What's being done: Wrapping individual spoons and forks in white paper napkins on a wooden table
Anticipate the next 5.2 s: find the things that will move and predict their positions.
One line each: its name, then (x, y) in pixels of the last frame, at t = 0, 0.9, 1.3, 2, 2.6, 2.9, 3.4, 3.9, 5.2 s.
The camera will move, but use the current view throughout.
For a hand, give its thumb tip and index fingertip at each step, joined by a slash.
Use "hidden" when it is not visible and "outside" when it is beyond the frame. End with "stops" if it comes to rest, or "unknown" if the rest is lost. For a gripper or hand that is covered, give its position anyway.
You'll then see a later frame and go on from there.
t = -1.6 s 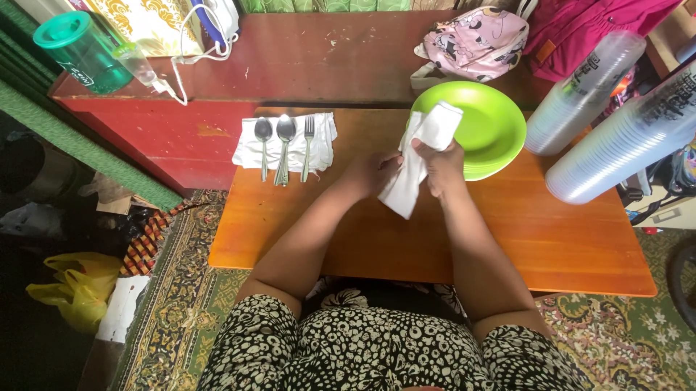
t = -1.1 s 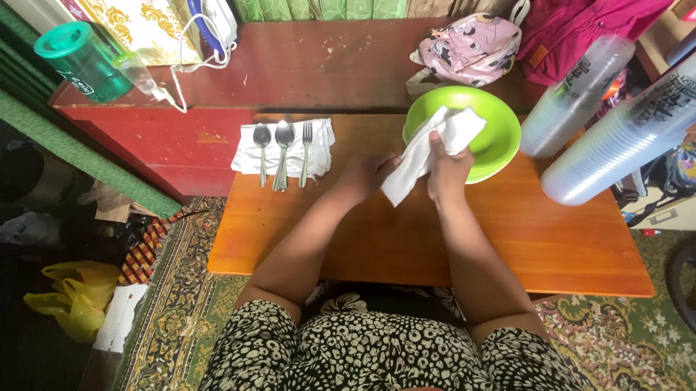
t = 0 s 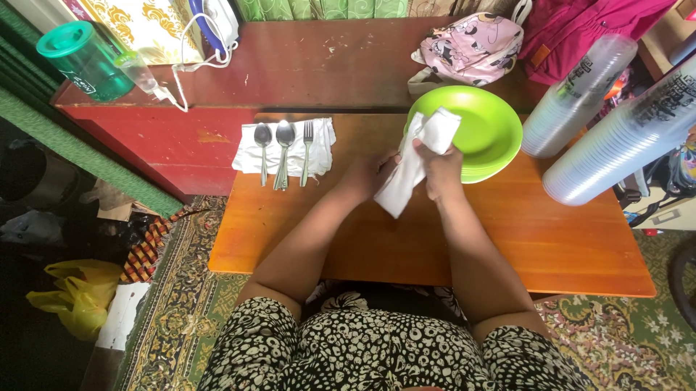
white wiping napkin: (416, 159) (414, 158) (424, 152) (437, 145) (434, 146) (431, 150) (428, 153) (438, 149) (428, 154)
metal spoon: (389, 162) (389, 160) (389, 161) (404, 157) (401, 158) (404, 158) (401, 167) (411, 162) (400, 166)
left hand: (398, 158)/(401, 156) (393, 158)/(393, 163) (395, 160)/(396, 165) (398, 162)/(401, 166) (400, 162)/(401, 160) (399, 164)/(400, 165) (402, 169)/(403, 172) stops
right hand: (411, 141)/(422, 133) (408, 138)/(417, 132) (423, 134)/(430, 130) (440, 126)/(454, 121) (436, 126)/(444, 125) (429, 129)/(443, 123) (426, 134)/(437, 127) (437, 129)/(447, 124) (422, 135)/(432, 129)

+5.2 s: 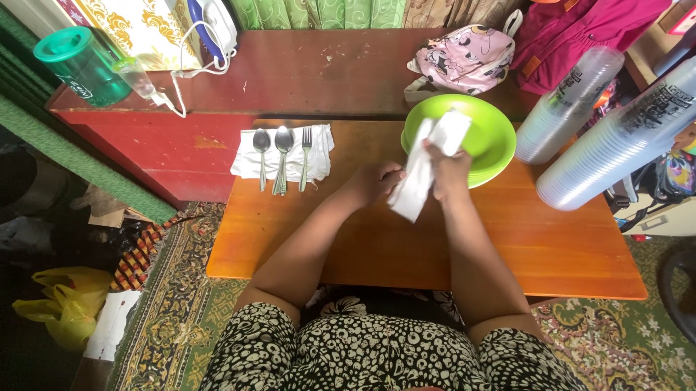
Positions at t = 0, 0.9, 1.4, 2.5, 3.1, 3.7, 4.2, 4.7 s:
white wiping napkin: (425, 161) (402, 184) (395, 189) (430, 151) (423, 172) (417, 171) (413, 172) (411, 174)
metal spoon: (398, 173) (376, 151) (356, 144) (397, 139) (397, 168) (246, 138) (259, 157) (259, 162)
left hand: (400, 175)/(401, 173) (380, 146)/(382, 146) (330, 126)/(329, 131) (389, 154)/(394, 157) (386, 172)/(376, 182) (255, 144)/(252, 146) (265, 155)/(253, 151) (283, 161)/(279, 161)
right hand: (420, 142)/(430, 136) (387, 167)/(389, 161) (381, 179)/(386, 174) (463, 136)/(433, 128) (415, 149)/(426, 147) (414, 149)/(425, 150) (409, 152)/(421, 157) (407, 157)/(417, 161)

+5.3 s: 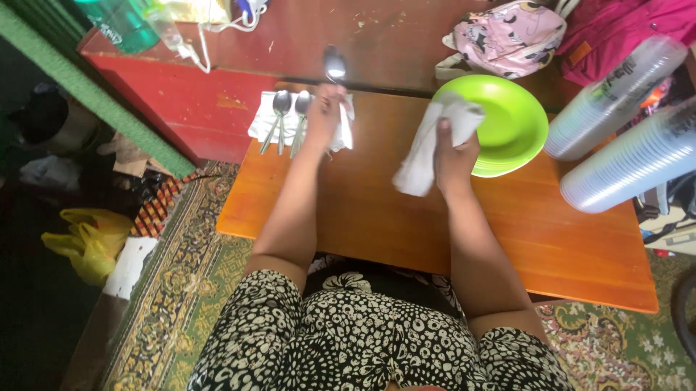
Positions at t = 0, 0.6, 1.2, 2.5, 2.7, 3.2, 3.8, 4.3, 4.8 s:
white wiping napkin: (432, 141) (433, 151) (437, 146) (442, 143) (446, 141) (435, 148) (431, 151) (435, 152) (444, 143)
metal spoon: (332, 85) (407, 149) (408, 147) (415, 138) stops
left hand: (343, 91)/(349, 99) (417, 151)/(411, 152) (412, 146)/(402, 158) (403, 141)/(388, 156) (411, 145)/(396, 161) (404, 139)/(392, 155) stops
right hand: (443, 120)/(447, 117) (426, 130)/(435, 121) (435, 121)/(450, 118) (451, 128)/(460, 128) (451, 118)/(462, 117) (437, 124)/(450, 123) (430, 132)/(439, 123) (433, 135)/(442, 125) (450, 122)/(460, 118)

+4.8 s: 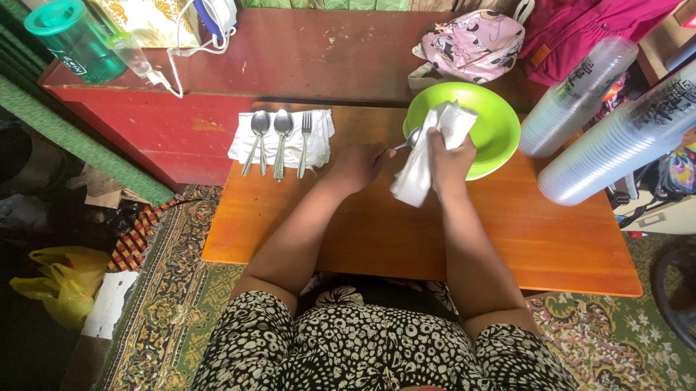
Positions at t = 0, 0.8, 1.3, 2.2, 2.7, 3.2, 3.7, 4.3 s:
white wiping napkin: (427, 151) (418, 155) (430, 147) (427, 151) (422, 154) (395, 175) stops
metal spoon: (399, 147) (399, 149) (403, 149) (422, 137) (415, 141) (382, 135) (357, 125) (377, 131)
left hand: (390, 151)/(377, 166) (391, 151)/(377, 167) (395, 156)/(382, 167) (401, 160)/(398, 173) (408, 166)/(403, 178) (381, 135)/(386, 137) (350, 112)/(358, 109) (375, 129)/(381, 128)
right hand: (430, 130)/(440, 125) (419, 131)/(429, 127) (435, 123)/(443, 121) (428, 124)/(435, 124) (418, 131)/(422, 130) (386, 157)/(388, 150) (376, 162)/(377, 152) (379, 157)/(380, 153)

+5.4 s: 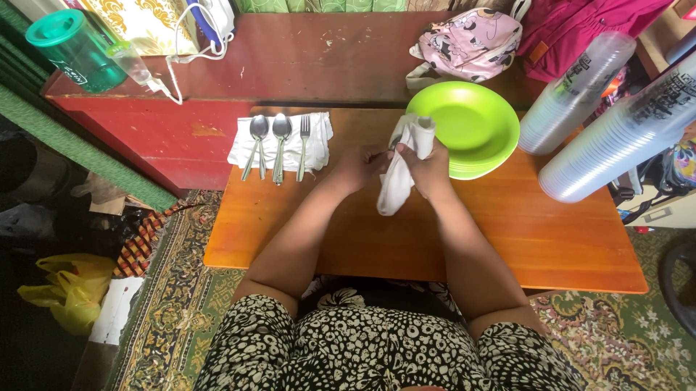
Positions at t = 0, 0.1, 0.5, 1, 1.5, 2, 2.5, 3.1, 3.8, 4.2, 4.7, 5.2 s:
white wiping napkin: (403, 161) (404, 161) (429, 150) (415, 156) (433, 150) (424, 153) (410, 160) (405, 161) (416, 151) (420, 154) (417, 161) (420, 162)
metal spoon: (390, 150) (392, 149) (397, 154) (392, 154) (406, 146) (346, 114) (261, 147) stops
metal spoon: hidden hidden hidden hidden hidden hidden hidden (281, 140) (314, 108) (397, 154) (395, 159) (402, 155)
left hand: (390, 155)/(394, 155) (389, 156)/(394, 153) (396, 156)/(396, 164) (394, 152)/(389, 167) (387, 154)/(380, 170) (321, 124)/(329, 137) (259, 155)/(252, 160) (274, 149)/(268, 147) (313, 121)/(316, 128) (400, 156)/(404, 156) (384, 160)/(389, 160) (396, 160)/(399, 157)
right hand: (393, 147)/(401, 137) (389, 147)/(398, 137) (424, 125)/(436, 123) (402, 134)/(417, 131) (426, 126)/(441, 122) (422, 134)/(439, 127) (406, 143)/(418, 136) (400, 148)/(410, 141) (427, 129)/(424, 128) (411, 136)/(419, 132) (418, 138)/(430, 138) (414, 142)/(429, 139)

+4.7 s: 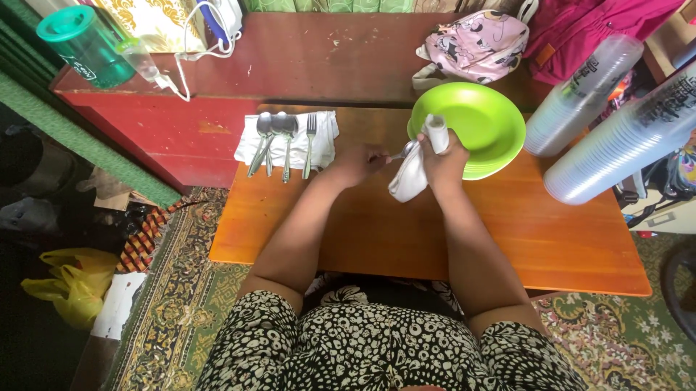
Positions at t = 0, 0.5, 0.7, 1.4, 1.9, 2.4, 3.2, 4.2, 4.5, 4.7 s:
white wiping napkin: (418, 159) (421, 159) (421, 161) (414, 160) (431, 148) (427, 155) (425, 151) (419, 153) (419, 148) (424, 148)
metal spoon: (396, 156) (403, 152) (399, 148) (398, 147) (410, 152) (400, 149) stops
left hand: (385, 157)/(390, 157) (396, 157)/(400, 154) (389, 156)/(392, 153) (386, 156)/(389, 152) (407, 165)/(399, 174) (399, 171)/(385, 170) (407, 174)/(388, 170) (412, 174)/(393, 171) stops

